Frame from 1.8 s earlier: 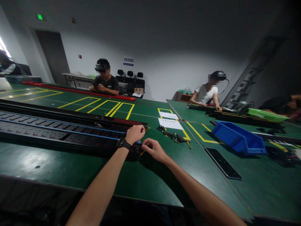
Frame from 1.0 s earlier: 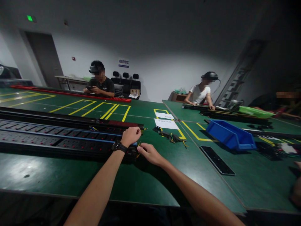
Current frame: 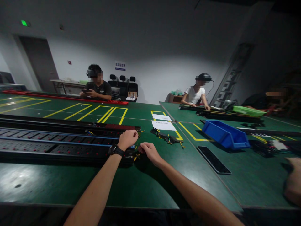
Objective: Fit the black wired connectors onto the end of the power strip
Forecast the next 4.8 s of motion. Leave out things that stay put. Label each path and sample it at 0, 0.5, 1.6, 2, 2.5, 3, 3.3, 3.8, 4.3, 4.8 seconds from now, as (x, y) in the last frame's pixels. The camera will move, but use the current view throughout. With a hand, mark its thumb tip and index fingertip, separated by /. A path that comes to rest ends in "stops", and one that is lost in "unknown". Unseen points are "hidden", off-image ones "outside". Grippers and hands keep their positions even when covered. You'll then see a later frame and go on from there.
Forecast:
right hand: (140, 143)/(139, 151) (146, 140)/(145, 143) stops

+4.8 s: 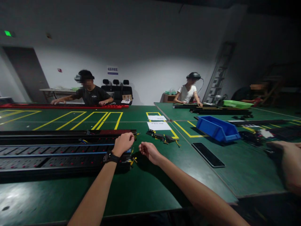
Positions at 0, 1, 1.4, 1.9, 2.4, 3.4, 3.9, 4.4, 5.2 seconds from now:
left hand: (133, 138)/(133, 139) (135, 161)/(132, 158) (134, 162)/(131, 159) (132, 160)/(130, 161) (132, 160)/(132, 162) stops

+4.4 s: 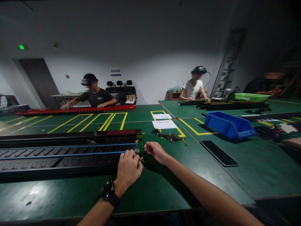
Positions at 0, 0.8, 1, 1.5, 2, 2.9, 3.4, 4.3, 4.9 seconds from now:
right hand: (146, 143)/(146, 148) (146, 143)/(145, 148) (146, 143)/(145, 148) (145, 143)/(145, 148) (145, 143)/(145, 148) (146, 143)/(145, 148) (145, 143)/(145, 149) (146, 142)/(145, 149) (159, 139)/(161, 133)

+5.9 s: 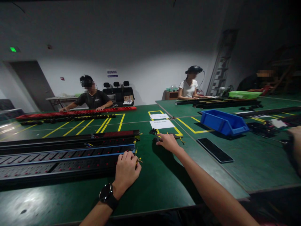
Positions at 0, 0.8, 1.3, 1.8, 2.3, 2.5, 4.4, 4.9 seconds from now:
black connector with yellow wires: (163, 138) (163, 138) (173, 137) (167, 138) (167, 137) (167, 138) (149, 138) (149, 139)
right hand: (158, 142)/(157, 136) (183, 129)/(182, 129) (178, 133)/(177, 134) (166, 134)/(168, 136) (169, 131)/(170, 135) (171, 129)/(169, 134) (152, 142)/(156, 141) (153, 142)/(156, 141)

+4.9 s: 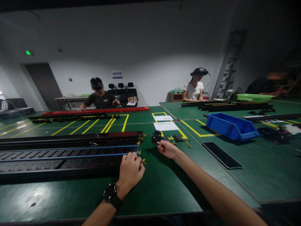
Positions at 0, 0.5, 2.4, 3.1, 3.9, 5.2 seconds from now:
black connector with yellow wires: (155, 140) (155, 140) (152, 145) (149, 161) (146, 160) (144, 162)
left hand: (140, 163)/(140, 165) (140, 163)/(140, 165) (143, 163)/(141, 164) (149, 165)/(142, 164) (142, 163)/(141, 164) (145, 163)/(141, 164)
right hand: (156, 143)/(160, 143) (157, 143)/(160, 142) (153, 144)/(156, 146) (152, 164)/(153, 161) (146, 161)/(146, 159) (148, 162)/(146, 161)

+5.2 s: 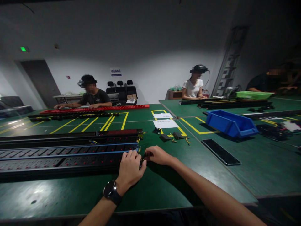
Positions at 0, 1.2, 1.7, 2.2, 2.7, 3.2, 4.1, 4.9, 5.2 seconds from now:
black connector with yellow wires: (177, 136) (177, 136) (177, 136) (177, 136) (178, 135) (177, 135) (175, 136) (174, 138) (171, 139)
right hand: (148, 159)/(146, 158) (147, 160)/(146, 158) (146, 160)/(145, 158) (179, 132)/(180, 132) (184, 135)/(186, 135) (187, 137)/(185, 136) (176, 130)/(174, 130) (176, 139)/(174, 139) (175, 140)/(170, 139)

